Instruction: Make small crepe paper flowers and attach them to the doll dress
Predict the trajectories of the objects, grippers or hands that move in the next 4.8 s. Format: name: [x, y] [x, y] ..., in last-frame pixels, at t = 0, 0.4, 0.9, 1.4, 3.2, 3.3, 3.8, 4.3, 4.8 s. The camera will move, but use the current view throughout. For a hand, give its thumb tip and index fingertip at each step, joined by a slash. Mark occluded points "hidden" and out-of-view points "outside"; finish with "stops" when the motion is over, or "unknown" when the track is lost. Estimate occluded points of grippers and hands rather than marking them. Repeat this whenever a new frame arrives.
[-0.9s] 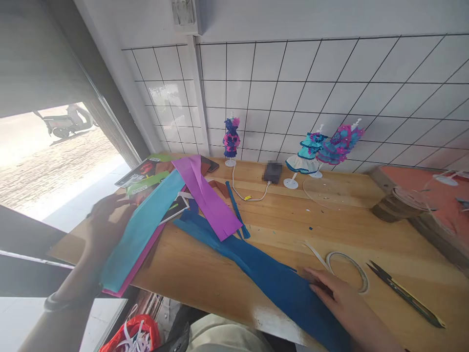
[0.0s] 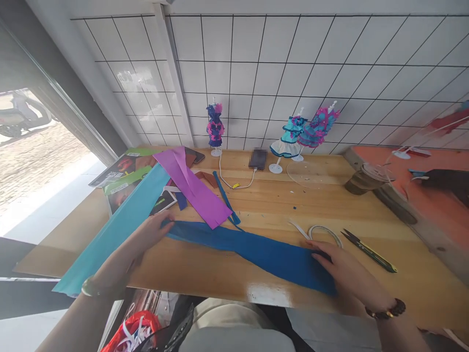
wide teal-blue crepe paper sheet: [253, 249] [228, 250] [223, 248] [215, 248] [210, 248] [210, 248] [220, 253] [217, 252] [221, 251]
short indigo crepe paper strip: [181, 200] [181, 200] [181, 200] [181, 200] [181, 200] [181, 200] [181, 200] [180, 197] [214, 190]
left hand: [174, 222]/[175, 222] [150, 229]/[151, 218] [152, 228]/[153, 209] [147, 226]/[149, 210] [88, 235]/[80, 215] [131, 220]/[129, 207] [184, 231]/[183, 231] [181, 207]/[180, 211] [210, 188]/[213, 189]
right hand: [314, 254]/[304, 243] [303, 245]/[295, 236] [238, 237]/[237, 240] [256, 227]/[253, 231] [225, 225]/[221, 221] [232, 224]/[228, 219] [274, 250]/[270, 249] [273, 245]/[268, 243] [273, 230]/[267, 219]

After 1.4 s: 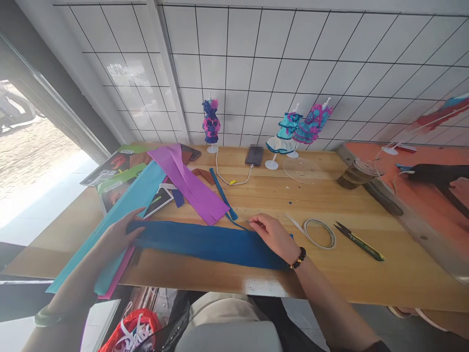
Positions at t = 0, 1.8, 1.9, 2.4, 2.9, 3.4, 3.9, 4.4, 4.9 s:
wide teal-blue crepe paper sheet: [213, 243] [208, 244] [208, 244] [218, 248] [216, 247] [222, 245] stops
short indigo crepe paper strip: [177, 198] [177, 198] [177, 198] [177, 198] [176, 194] [212, 186] [260, 200] [255, 199] [267, 189]
left hand: [144, 224]/[145, 207] [82, 234]/[73, 214] [127, 218]/[125, 205] [181, 228]/[180, 228] [178, 204]/[177, 209] [208, 184]/[211, 185] [242, 181]/[242, 182] [243, 188]/[242, 186] [213, 184]/[209, 177]
right hand: [253, 222]/[250, 226] [223, 220]/[218, 217] [230, 220]/[225, 215] [271, 244]/[267, 243] [270, 239]/[264, 237] [269, 225]/[264, 214] [268, 209]/[257, 202] [264, 207]/[261, 210] [274, 197]/[272, 198]

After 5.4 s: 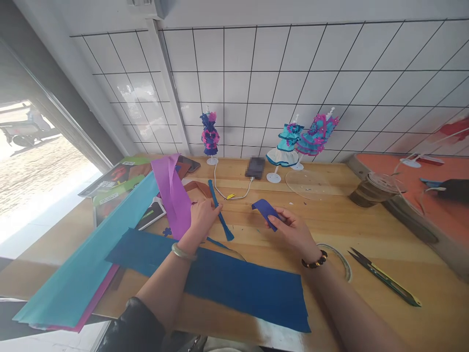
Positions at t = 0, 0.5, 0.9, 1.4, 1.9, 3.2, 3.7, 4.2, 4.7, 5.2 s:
short indigo crepe paper strip: [265, 209] [265, 205] [270, 199] [270, 199] [265, 211] [251, 210] [235, 210] [240, 209] stops
narrow teal crepe paper strip: [219, 211] [232, 211] [241, 213] [236, 213] [200, 200] [196, 197] stops
left hand: [221, 205]/[214, 209] [234, 204]/[231, 208] [242, 213]/[237, 212] [237, 207]/[229, 206] [202, 199]/[198, 190] [251, 216]/[249, 212] [240, 212]/[240, 210] [244, 216]/[247, 215] [249, 224]/[248, 224] [250, 231]/[251, 222]
right hand: [271, 217]/[266, 210] [272, 216]/[271, 204] [259, 225]/[256, 224] [261, 225]/[257, 224] [271, 220]/[266, 216] [259, 226]/[256, 213] [262, 226]/[255, 224] [252, 236]/[246, 236] [253, 234]/[248, 233] [254, 231]/[251, 233]

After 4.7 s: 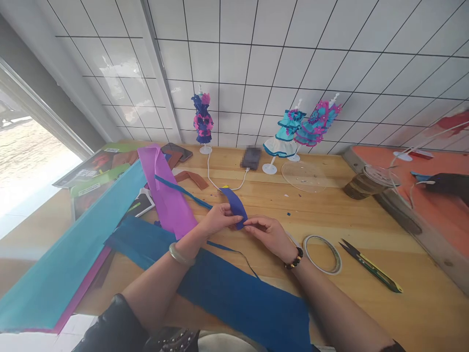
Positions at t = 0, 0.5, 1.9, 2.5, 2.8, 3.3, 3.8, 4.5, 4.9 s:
left hand: [243, 218]/[243, 218] [245, 225]/[246, 216] [248, 223]/[246, 219] [248, 222]/[248, 218] [245, 215]/[241, 207] [247, 220]/[238, 216] [246, 220]/[247, 215] stops
right hand: [247, 228]/[243, 227] [249, 225]/[245, 226] [251, 222]/[249, 219] [250, 223]/[248, 217] [252, 220]/[251, 215] stops

